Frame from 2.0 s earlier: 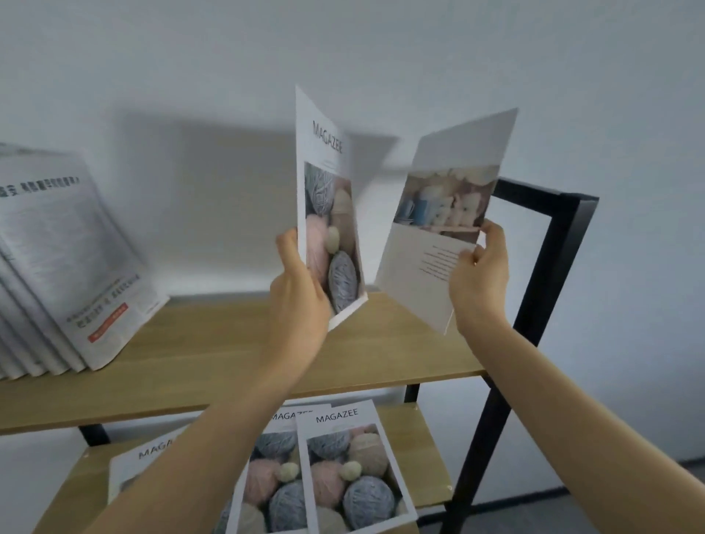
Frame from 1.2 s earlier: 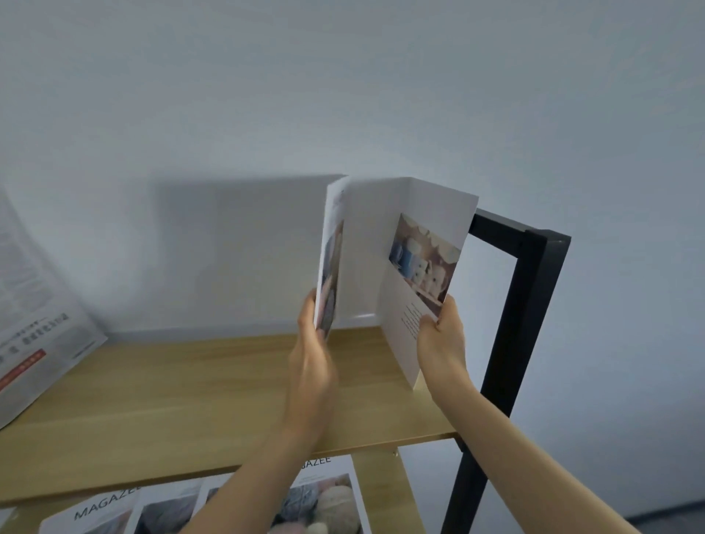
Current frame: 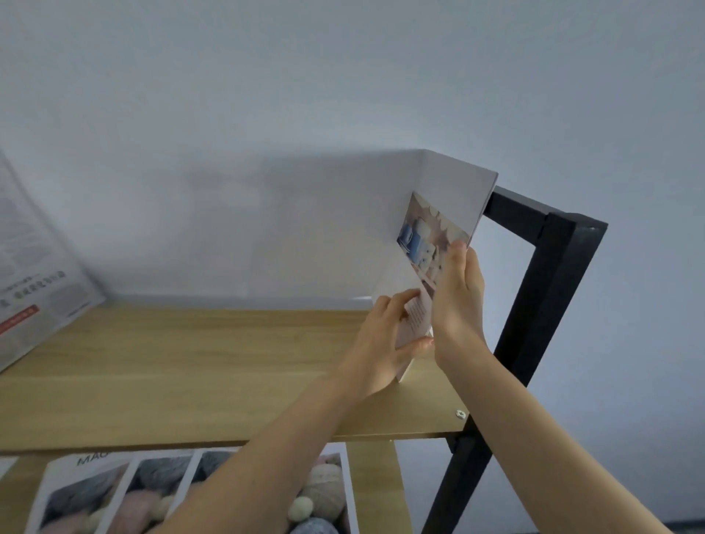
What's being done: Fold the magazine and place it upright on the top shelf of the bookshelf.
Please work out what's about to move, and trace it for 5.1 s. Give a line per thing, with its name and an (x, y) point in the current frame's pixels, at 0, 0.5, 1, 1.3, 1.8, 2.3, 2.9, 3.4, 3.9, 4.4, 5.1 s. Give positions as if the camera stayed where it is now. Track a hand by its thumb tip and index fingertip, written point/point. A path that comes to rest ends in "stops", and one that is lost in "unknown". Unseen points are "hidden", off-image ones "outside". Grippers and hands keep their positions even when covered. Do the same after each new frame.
MAGAZEE magazine with yarn cover: (314, 498) (314, 498) (314, 498) (314, 498) (316, 499) (321, 508) outside outside (367, 298) (443, 277) (427, 259)
MAGAZEE magazine with yarn cover: (215, 473) (215, 473) (215, 473) (215, 473) (215, 473) (214, 520) outside outside (76, 378) (232, 287) (362, 242)
left hand: (435, 338)/(424, 289) (357, 358)/(363, 340) (165, 501)/(184, 504) outside outside/(154, 526) (184, 529)/(180, 516) outside outside outside (220, 352)/(193, 312) (339, 308)/(335, 260)
right hand: (459, 242)/(440, 240) (436, 285)/(441, 283) (326, 442)/(347, 415) (251, 529)/(266, 507) (249, 523)/(259, 518) outside/(273, 508) outside outside (426, 498)/(412, 420) (440, 347)/(466, 307) (413, 292)/(429, 278)

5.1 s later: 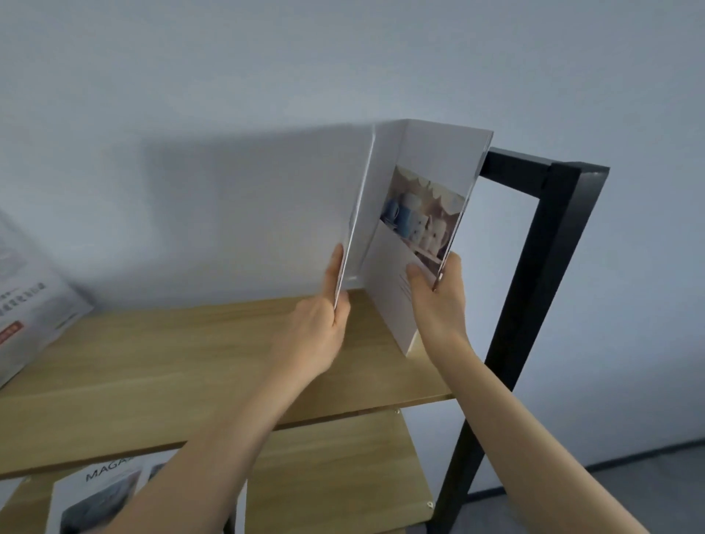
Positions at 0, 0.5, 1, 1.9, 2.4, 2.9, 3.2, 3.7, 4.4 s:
MAGAZEE magazine with yarn cover: (355, 220) (418, 230) (421, 228) (410, 241) stops
MAGAZEE magazine with yarn cover: (182, 499) (182, 499) (182, 499) (182, 499) (182, 499) (192, 505) (202, 502) (222, 533) outside
MAGAZEE magazine with yarn cover: (99, 501) (99, 501) (99, 501) (99, 501) (99, 501) outside outside outside outside
left hand: (343, 287)/(333, 239) (437, 324)/(415, 246) (437, 329)/(417, 245) outside/(277, 506) outside outside outside outside outside
right hand: (414, 263)/(428, 247) (461, 209)/(445, 198) (460, 218)/(447, 203) (396, 457)/(400, 398) outside outside outside/(134, 508) outside outside

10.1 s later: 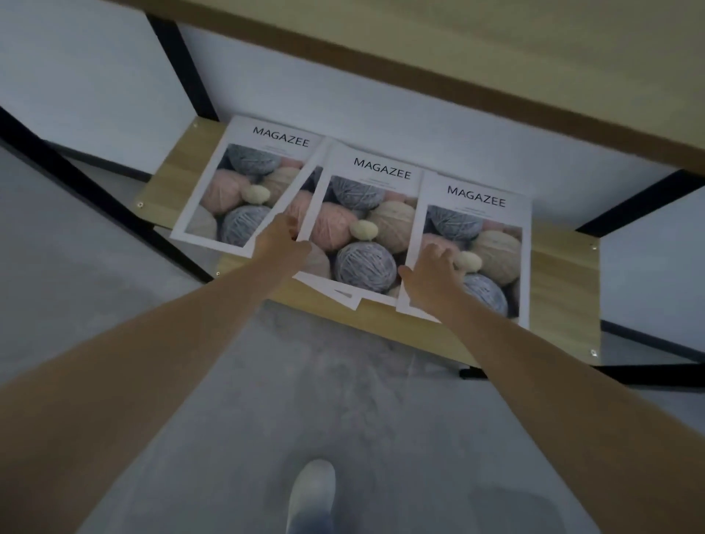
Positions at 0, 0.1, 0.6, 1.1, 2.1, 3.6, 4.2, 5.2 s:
MAGAZEE magazine with yarn cover: (468, 260) (467, 258) (470, 276) (474, 353) hidden hidden hidden hidden
MAGAZEE magazine with yarn cover: (361, 228) (361, 227) (376, 253) (396, 379) hidden hidden hidden hidden
left hand: (306, 243)/(296, 224) (310, 239)/(295, 219) (347, 271)/(328, 258) (345, 384)/(332, 320) unknown
right hand: (400, 266)/(432, 248) (400, 268)/(434, 241) (415, 308)/(434, 265) (519, 396)/(501, 343) unknown

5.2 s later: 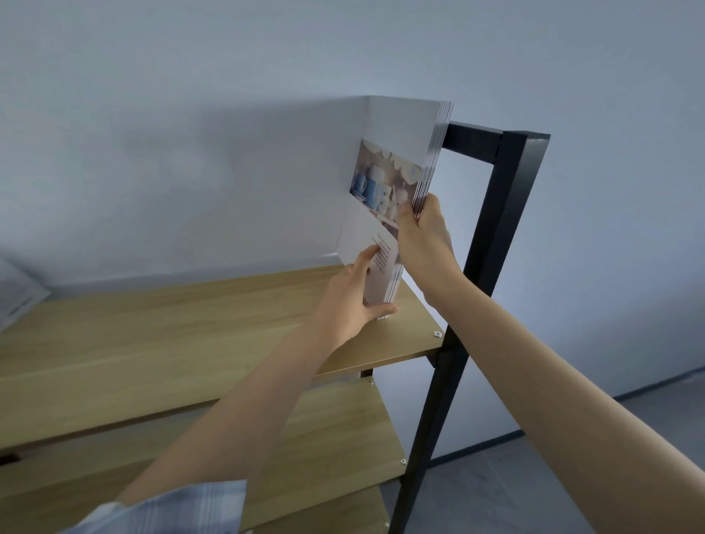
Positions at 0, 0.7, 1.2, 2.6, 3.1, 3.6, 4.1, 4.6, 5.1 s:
MAGAZEE magazine with yarn cover: (386, 200) (388, 242) (388, 242) (388, 242) (388, 242) (388, 242) (388, 242) (388, 242) hidden
MAGAZEE magazine with yarn cover: hidden outside outside outside outside outside outside outside (362, 259)
MAGAZEE magazine with yarn cover: hidden outside outside outside outside outside outside hidden (58, 305)
left hand: (400, 307)/(377, 244) (282, 483)/(284, 455) outside outside outside outside outside unknown
right hand: (405, 201)/(407, 199) (371, 414)/(377, 366) outside outside outside outside outside outside (427, 329)/(428, 235)

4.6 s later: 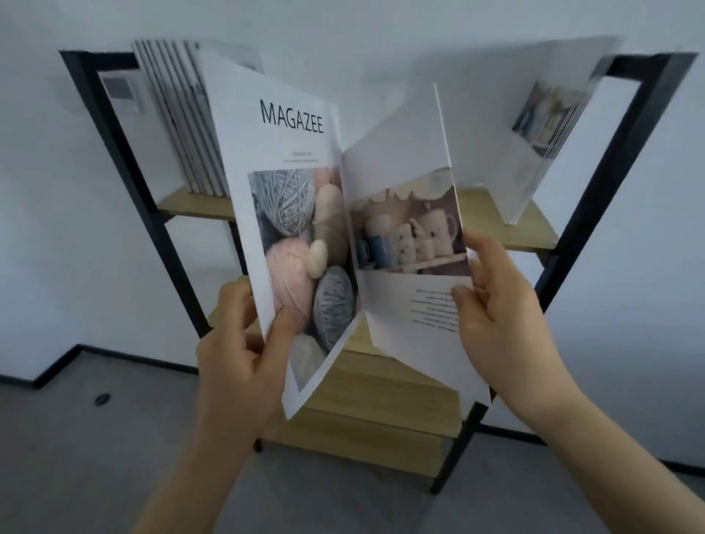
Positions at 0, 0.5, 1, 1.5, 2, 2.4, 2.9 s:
MAGAZEE magazine with yarn cover: (416, 248) (515, 114) (539, 125) (543, 134) (547, 129) hidden hidden
MAGAZEE magazine with yarn cover: (300, 248) (381, 118) (434, 124) (460, 121) (515, 117) (538, 132) (541, 130)
left hand: (295, 307)/(280, 299) (373, 166)/(364, 152) (422, 163)/(416, 146) (443, 168)/(444, 128) (488, 173)/(497, 128) (534, 208)/(532, 147) (530, 209)/(530, 145)
right hand: (457, 287)/(442, 231) (543, 161)/(558, 101) (537, 167)/(565, 125) (528, 173)/(561, 154) (548, 127)/(570, 126) (577, 105)/(587, 94) (564, 116)/(582, 93)

